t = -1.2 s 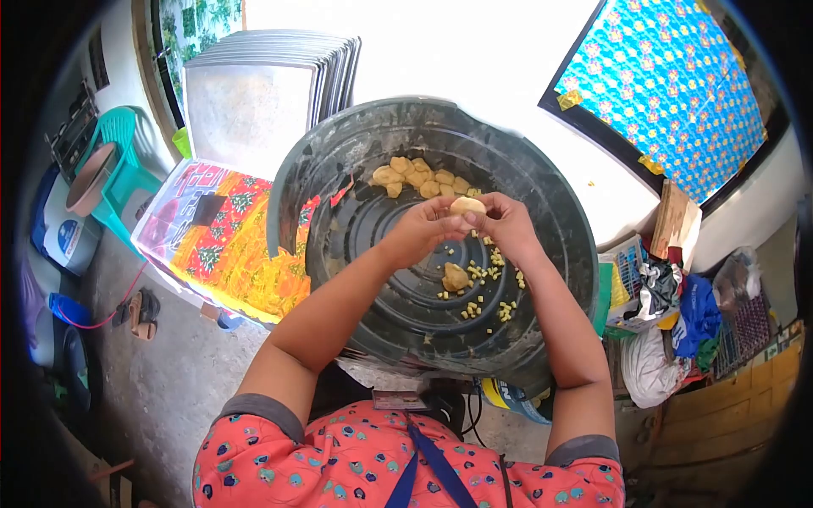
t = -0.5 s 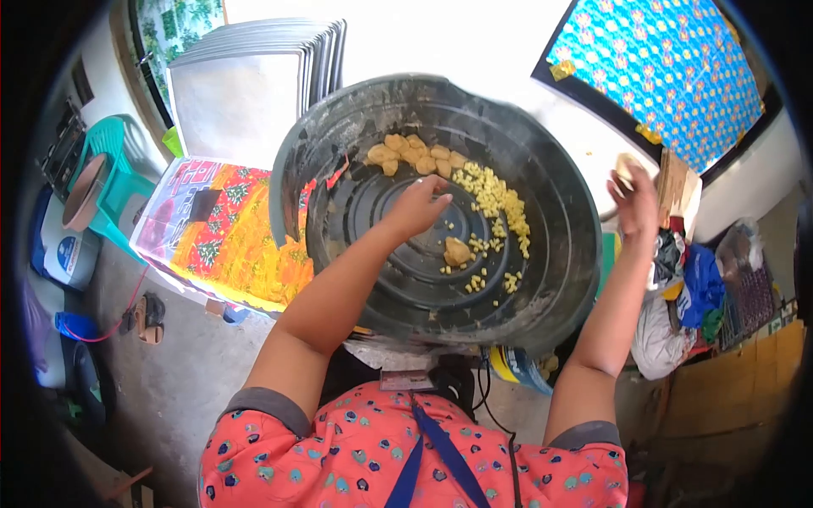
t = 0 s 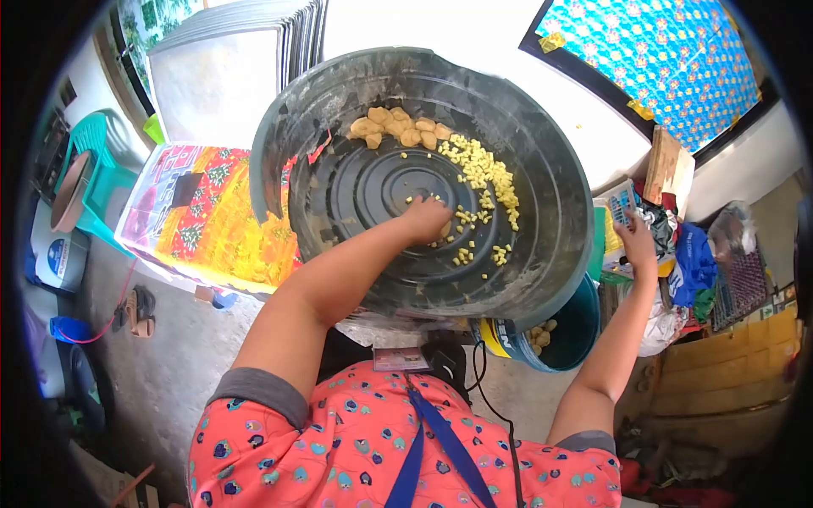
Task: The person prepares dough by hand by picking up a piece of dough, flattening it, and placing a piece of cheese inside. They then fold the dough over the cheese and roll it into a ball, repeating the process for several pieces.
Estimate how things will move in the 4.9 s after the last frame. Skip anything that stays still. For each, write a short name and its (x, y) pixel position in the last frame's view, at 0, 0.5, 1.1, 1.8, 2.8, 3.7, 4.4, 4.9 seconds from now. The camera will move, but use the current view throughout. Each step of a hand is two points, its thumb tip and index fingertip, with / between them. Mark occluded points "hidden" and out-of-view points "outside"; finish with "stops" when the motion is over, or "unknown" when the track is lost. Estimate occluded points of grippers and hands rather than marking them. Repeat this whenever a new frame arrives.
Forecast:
piece of dough: (442, 231) (440, 158) (456, 150) (446, 158) (450, 163) (410, 166) (405, 171) (408, 177)
left hand: (441, 238)/(450, 217) (439, 158)/(444, 150) (449, 157)/(449, 149) (436, 154)/(444, 151) (437, 160)/(443, 151) (407, 160)/(411, 162) (404, 167)/(404, 170) (408, 170)/(408, 170)
right hand: (616, 225)/(625, 211) (435, 146)/(437, 145) (461, 148)/(459, 139) (465, 161)/(457, 146) (451, 151)/(448, 156) (509, 197)/(509, 190) (474, 195)/(476, 185) (454, 167)/(456, 163)

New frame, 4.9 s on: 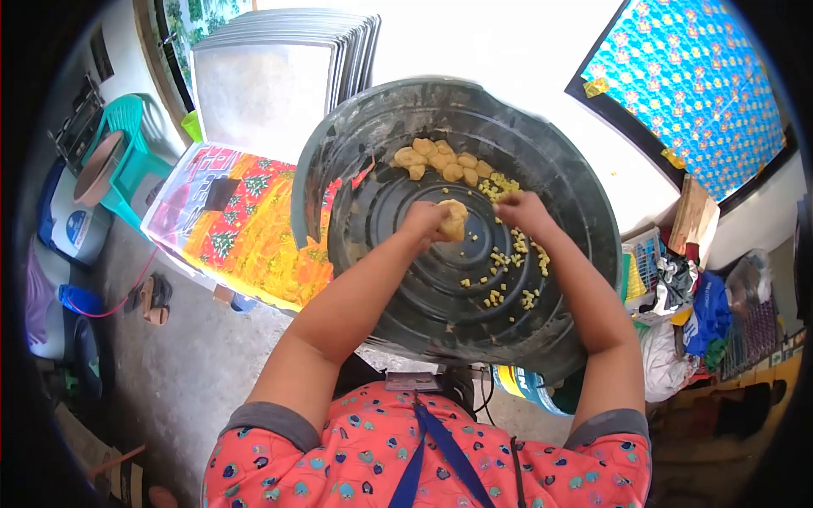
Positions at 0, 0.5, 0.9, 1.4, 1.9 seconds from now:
piece of dough: (453, 220) (475, 223) (475, 228) (481, 229) (472, 212)
small yellow cheese cube: (497, 207) (477, 217) hidden hidden hidden
left hand: (451, 210)/(451, 209) (471, 220)/(478, 216) (473, 223)/(481, 220) (477, 232)/(487, 225) (466, 203)/(473, 192)
right hand: (497, 211)/(498, 207) (481, 225)/(482, 216) (476, 233)/(481, 223) (490, 227)/(492, 210) (488, 213)/(489, 198)

